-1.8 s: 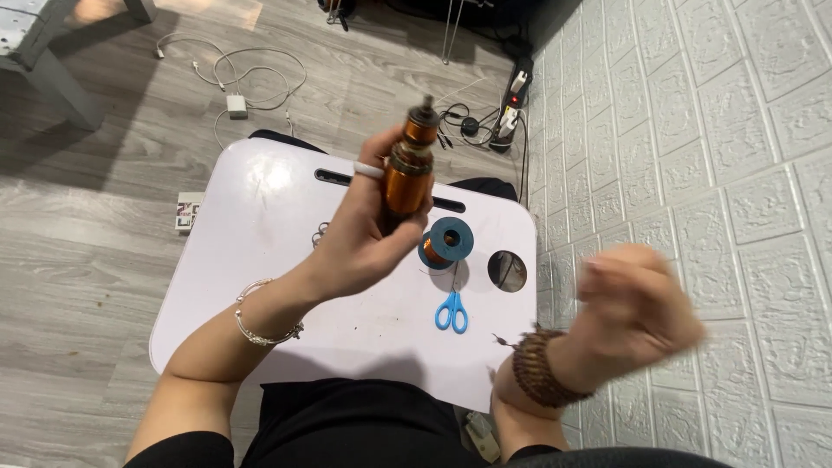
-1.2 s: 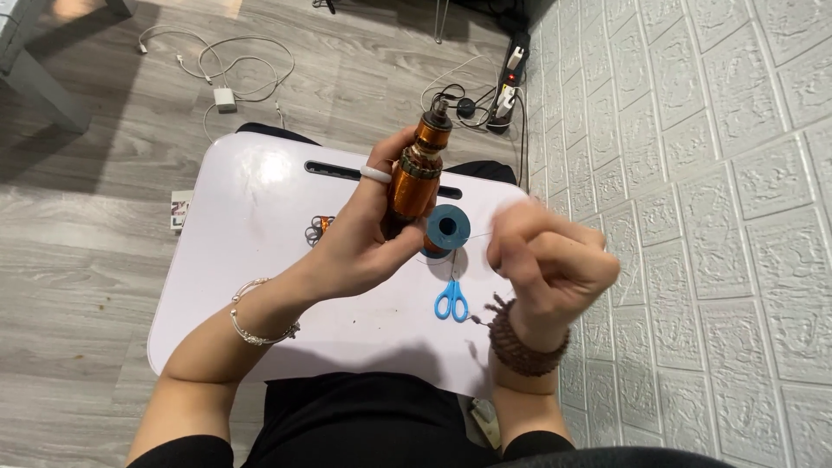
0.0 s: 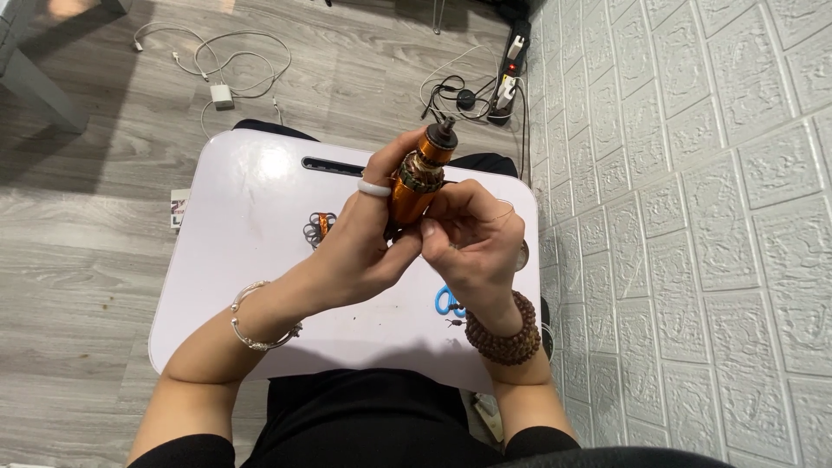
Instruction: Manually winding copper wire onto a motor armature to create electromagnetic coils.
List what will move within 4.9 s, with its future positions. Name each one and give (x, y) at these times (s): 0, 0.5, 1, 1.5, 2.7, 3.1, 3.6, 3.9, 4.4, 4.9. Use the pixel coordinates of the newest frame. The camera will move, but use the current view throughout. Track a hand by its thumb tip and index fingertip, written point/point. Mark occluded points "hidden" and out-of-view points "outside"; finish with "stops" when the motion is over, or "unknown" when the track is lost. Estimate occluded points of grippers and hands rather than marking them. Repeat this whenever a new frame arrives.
copper-wound motor armature: (416, 187) (315, 113) (180, 67) (335, 110) (405, 169) (410, 174) (415, 179) (399, 169) (334, 139) (260, 115)
thin copper wire strand: hidden (397, 220) hidden hidden (410, 280) hidden hidden hidden (376, 197) (345, 179)
left hand: (422, 222)/(424, 133) (352, 163)/(308, 60) (255, 99)/(154, 3) (366, 158)/(326, 53) (399, 190)/(412, 114) (404, 195)/(416, 121) (407, 200)/(414, 119) (395, 195)/(400, 110) (330, 162)/(323, 67) (250, 148)/(231, 38)
right hand: (424, 220)/(428, 204) (442, 256)/(437, 258) (571, 139)/(572, 116) (483, 285)/(471, 187) (414, 202)/(411, 196) (415, 206)/(416, 203) (417, 209)/(414, 211) (409, 216)/(412, 220) (388, 216)/(387, 219) (374, 211)/(371, 215)

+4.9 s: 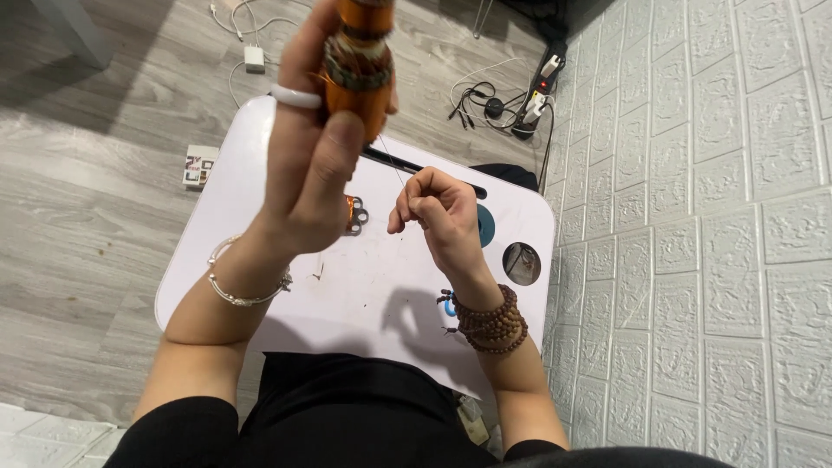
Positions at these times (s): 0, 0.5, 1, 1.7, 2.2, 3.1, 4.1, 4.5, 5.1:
copper-wound motor armature: (358, 88) (217, 56) (178, 60) (116, 59) outside (384, 134) (463, 200) (461, 201) (487, 217)
thin copper wire strand: (394, 166) (349, 158) (324, 149) (308, 150) (316, 161) hidden (431, 386) (431, 386) (473, 370)
left hand: (348, 121)/(341, 5) (192, 65)/(214, 30) (134, 53)/(125, 6) (43, 38)/outside outside (355, 154)/(403, 68) (440, 204)/(476, 146) (441, 208)/(472, 145) (476, 234)/(508, 160)
right hand: (416, 203)/(413, 206) (401, 205)/(400, 210) (394, 199)/(392, 205) (388, 197)/(387, 203) (386, 195)/(388, 201) (466, 192)/(446, 190) (460, 251)/(461, 247) (465, 249)/(464, 243) (494, 240)/(510, 234)

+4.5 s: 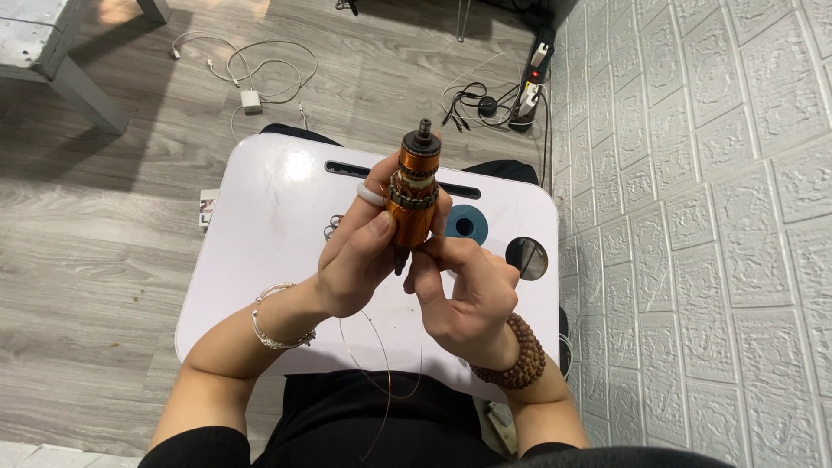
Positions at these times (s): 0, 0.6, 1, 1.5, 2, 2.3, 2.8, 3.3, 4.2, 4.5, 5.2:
copper-wound motor armature: (411, 208) (433, 221) (443, 228) (445, 232) (442, 232) (442, 230) (436, 226) (440, 224) (442, 213) stops
thin copper wire strand: (400, 395) (440, 375) (442, 364) (432, 367) (444, 394) (444, 387) (449, 334) (439, 345) (421, 319) (426, 321) (434, 322)
left hand: (386, 219)/(417, 152) (419, 240)/(450, 162) (432, 250)/(464, 174) (430, 252)/(465, 179) (427, 245)/(469, 177) (426, 245)/(464, 176) (425, 246)/(447, 167) (425, 241)/(447, 170) (424, 228)/(442, 158) (425, 231)/(446, 160) (428, 231)/(450, 160)
right hand: (423, 254)/(421, 249) (450, 242)/(463, 234) (463, 248)/(468, 239) (460, 253)/(471, 247) (458, 249)/(474, 241) (460, 246)/(473, 234) (455, 239)/(466, 231) (458, 229)/(470, 228) (460, 226)/(465, 223) (464, 232)/(468, 228) (466, 229)/(473, 231)

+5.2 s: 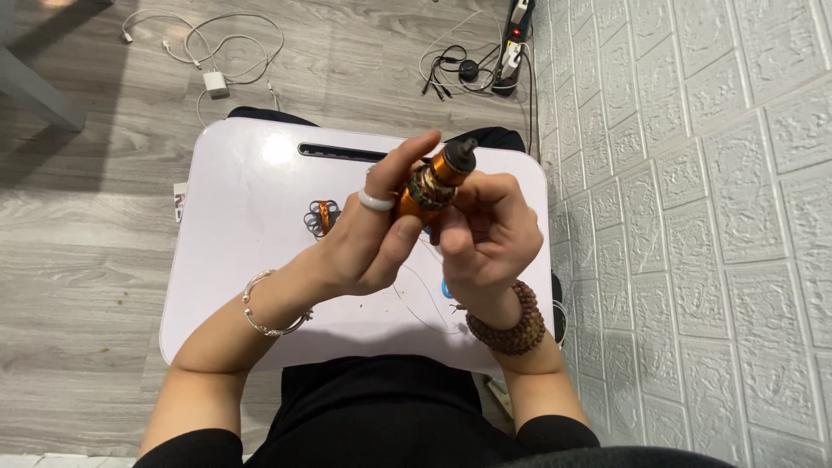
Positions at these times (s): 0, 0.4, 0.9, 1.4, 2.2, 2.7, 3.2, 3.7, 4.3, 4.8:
copper-wound motor armature: (424, 198) (377, 177) (376, 189) (377, 192) (420, 188) (419, 180) (422, 181) (420, 177) (415, 191) (430, 199)
thin copper wire strand: (419, 312) (414, 324) (409, 340) (353, 354) (412, 303) (417, 311) (413, 298) (417, 280) (420, 309) (413, 320)
left hand: (405, 215)/(423, 135) (356, 195)/(374, 100) (355, 208)/(373, 112) (362, 210)/(377, 110) (402, 208)/(424, 121) (401, 199)/(418, 119) (402, 198)/(413, 119) (402, 196)/(415, 115) (396, 210)/(431, 114) (410, 220)/(437, 141)
right hand: (444, 211)/(454, 210) (399, 227)/(405, 215) (389, 232)/(391, 229) (392, 229)/(397, 220) (446, 204)/(447, 191) (438, 198)/(439, 188) (441, 192)/(441, 189) (443, 192)/(441, 186) (443, 213)/(455, 197) (450, 211)/(464, 207)

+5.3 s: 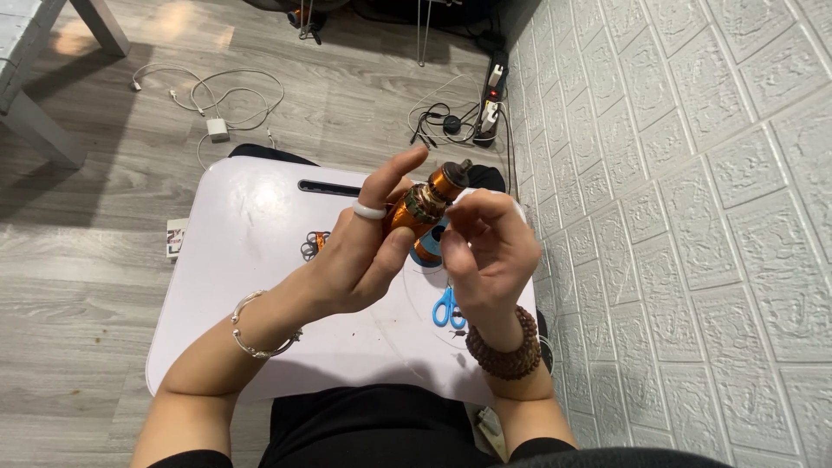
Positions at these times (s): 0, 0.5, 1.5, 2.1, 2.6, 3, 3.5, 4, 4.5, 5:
copper-wound motor armature: (416, 213) (393, 190) (350, 148) (345, 150) (322, 145) (340, 161) (380, 189) (396, 211) (387, 200) (380, 194)
thin copper wire strand: (406, 319) (458, 219) (521, 139) (524, 152) (479, 175) (441, 194) (391, 220) (399, 243) (394, 233) (401, 225)
left hand: (399, 228)/(411, 152) (378, 202)/(399, 129) (336, 156)/(346, 83) (334, 158)/(340, 81) (312, 159)/(312, 72) (340, 180)/(325, 88) (375, 204)/(376, 116) (388, 220)/(403, 135) (383, 211)/(386, 128) (372, 204)/(378, 124)
right hand: (448, 225)/(446, 226) (533, 216)/(527, 219) (639, 172)/(626, 183) (641, 216)/(617, 208) (589, 133)/(552, 144) (544, 310)/(514, 304) (400, 227)/(406, 225) (408, 238)/(414, 242) (417, 236)/(428, 232) (439, 224)/(434, 224)

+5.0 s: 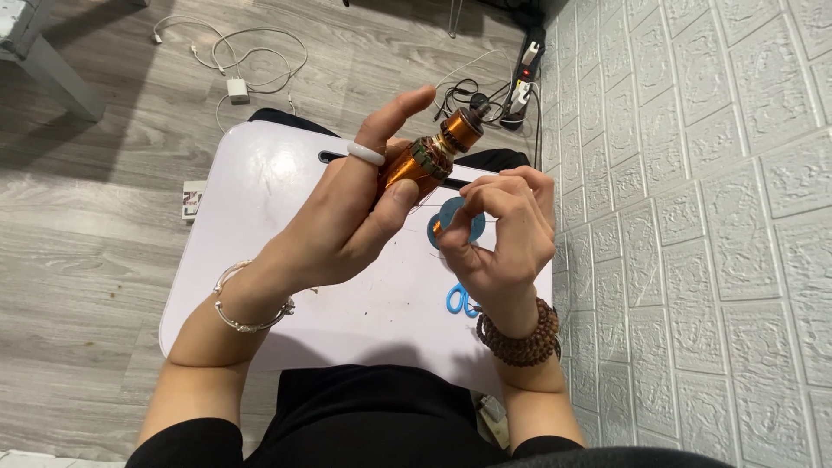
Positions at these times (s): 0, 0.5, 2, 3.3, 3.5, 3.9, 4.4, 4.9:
copper-wound motor armature: (419, 170) (376, 143) (295, 112) (337, 128) (331, 129) (384, 143) (411, 159) (441, 182)
thin copper wire strand: (435, 205) (470, 180) (473, 135) (430, 241) (375, 269) (401, 309) (409, 242) (424, 221)
left hand: (409, 181)/(423, 91) (370, 157)/(377, 58) (279, 117)/(276, 11) (320, 133)/(328, 31) (319, 131)/(327, 30) (371, 146)/(380, 51) (397, 154)/(427, 73) (430, 172)/(463, 109)
right hand: (477, 207)/(472, 207) (526, 187)/(522, 191) (591, 126)/(592, 132) (659, 140)/(658, 140) (672, 131)/(675, 136) (642, 156)/(647, 146) (464, 226)/(451, 209) (484, 229)/(475, 216)

